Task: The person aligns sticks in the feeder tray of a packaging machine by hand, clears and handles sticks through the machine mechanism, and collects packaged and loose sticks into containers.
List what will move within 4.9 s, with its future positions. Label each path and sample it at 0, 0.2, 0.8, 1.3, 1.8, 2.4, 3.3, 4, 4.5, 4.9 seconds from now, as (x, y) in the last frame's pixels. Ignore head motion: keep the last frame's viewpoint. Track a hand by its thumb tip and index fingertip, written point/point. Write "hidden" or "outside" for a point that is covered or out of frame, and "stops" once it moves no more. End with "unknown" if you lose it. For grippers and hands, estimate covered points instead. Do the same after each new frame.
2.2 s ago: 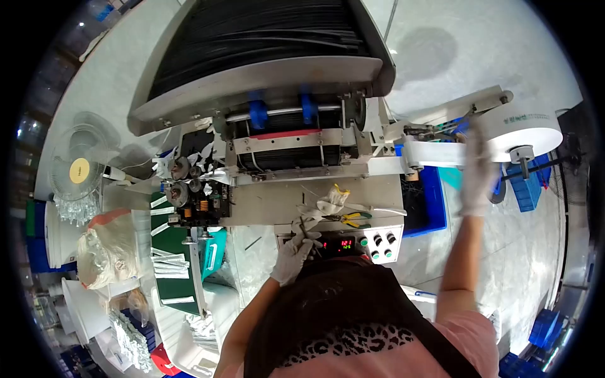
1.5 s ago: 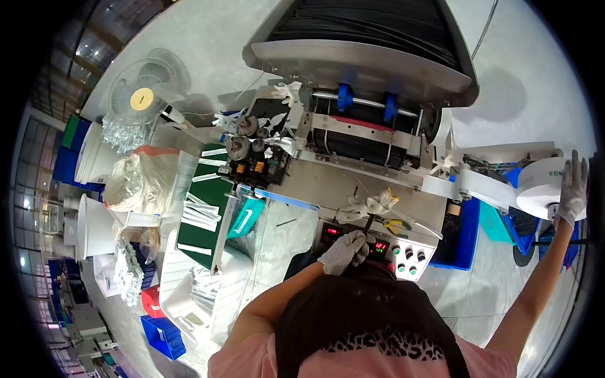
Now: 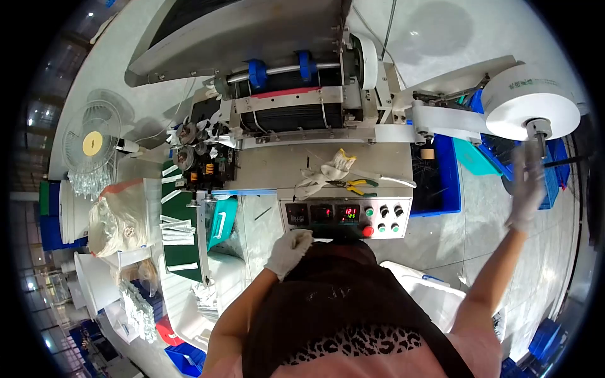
white stick wrapper: hidden hidden hidden hidden hidden hidden hidden (186, 175) (180, 231) (132, 219)
left hand: (312, 239)/(310, 235) (305, 249)/(302, 246) (300, 249)/(298, 246) (273, 260)/(272, 258) (251, 262)/(253, 258) (99, 252)/(91, 238) (169, 174)/(154, 172) (183, 177)/(181, 171) (174, 221)/(175, 221) (125, 211)/(134, 206)
right hand: (520, 156)/(526, 140) (547, 83)/(556, 68) (411, 178)/(409, 165) (371, 210)/(371, 210) (364, 212)/(368, 210) (299, 258)/(312, 259) (235, 231)/(241, 234) (222, 223)/(228, 226) (235, 242)/(242, 244) (203, 222)/(208, 220)

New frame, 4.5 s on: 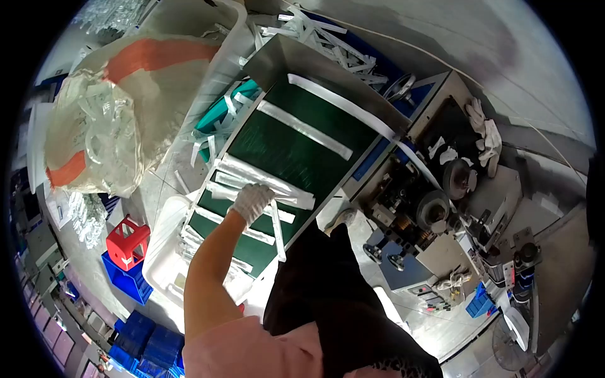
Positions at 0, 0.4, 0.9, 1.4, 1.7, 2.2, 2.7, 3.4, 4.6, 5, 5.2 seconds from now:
white stick wrapper: (276, 225) (287, 280) (423, 362) (392, 372) (387, 377) (103, 202) hidden hidden hidden hidden hidden
black stick: hidden hidden hidden (401, 343) (415, 341) (445, 334) (433, 330) (419, 324) hidden hidden hidden
left hand: (266, 197)/(266, 196) (278, 264)/(293, 237) (408, 367)/(393, 372) (376, 377)/(378, 368) (361, 373)/(358, 365) (79, 209)/(71, 190) (62, 111)/(60, 100) outside/(402, 376) (357, 329)/(353, 324) (316, 248)/(314, 247) (321, 228)/(320, 227)
right hand: (366, 291)/(367, 292) (389, 297)/(390, 291) (453, 359)/(443, 342) (376, 363)/(372, 353) (443, 376)/(434, 366) (483, 346)/(498, 323) (482, 338)/(499, 319) (447, 330)/(455, 318) (408, 328)/(405, 325) (344, 259)/(356, 251) (351, 240)/(365, 235)

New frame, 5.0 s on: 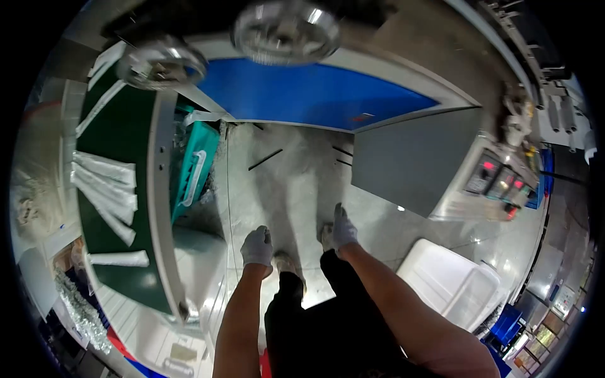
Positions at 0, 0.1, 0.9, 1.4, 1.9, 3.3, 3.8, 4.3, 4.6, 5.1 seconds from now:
black stick: (266, 160) (266, 160) (257, 137) (262, 134) (307, 197) hidden hidden hidden hidden hidden
small bunch of black sticks: (343, 155) (343, 155) (336, 169) (330, 175) (326, 199) (295, 171) (299, 252) hidden hidden hidden
left hand: (268, 233)/(265, 233) (268, 203)/(266, 202) (257, 140)/(257, 135) (258, 145)/(257, 143) (305, 203)/(301, 205) (292, 176)/(296, 182) (344, 283)/(349, 290) (498, 370)/(486, 375) (575, 268)/(570, 266) unknown
right hand: (330, 228)/(341, 204) (329, 196)/(344, 178) (343, 176)/(343, 177) (334, 184)/(333, 177) (325, 194)/(325, 194) (352, 233)/(353, 234) (360, 300)/(364, 293) outside (581, 263)/(581, 251) unknown

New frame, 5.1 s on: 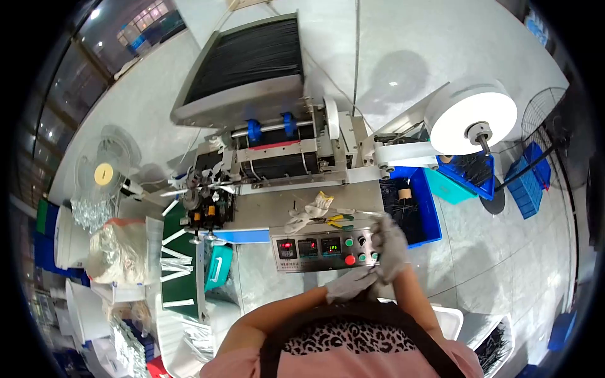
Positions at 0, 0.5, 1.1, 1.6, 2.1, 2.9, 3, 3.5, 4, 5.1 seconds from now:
small bunch of black sticks: (364, 219) (277, 278) (206, 56) hidden hidden hidden hidden hidden hidden hidden
left hand: (377, 276)/(381, 275) (291, 323)/(298, 331) (265, 294)/(279, 295) (220, 282)/(224, 266) (249, 282)/(242, 266) outside/(218, 375) outside outside (182, 371)/(186, 364) (203, 348)/(205, 352)
right hand: (381, 219)/(371, 225) (264, 291)/(272, 290) (226, 67)/(234, 56) (225, 249)/(226, 243) (249, 250)/(250, 248) (210, 344)/(212, 343) (217, 367)/(214, 362) outside (184, 377)/(188, 376) (195, 338)/(188, 326)

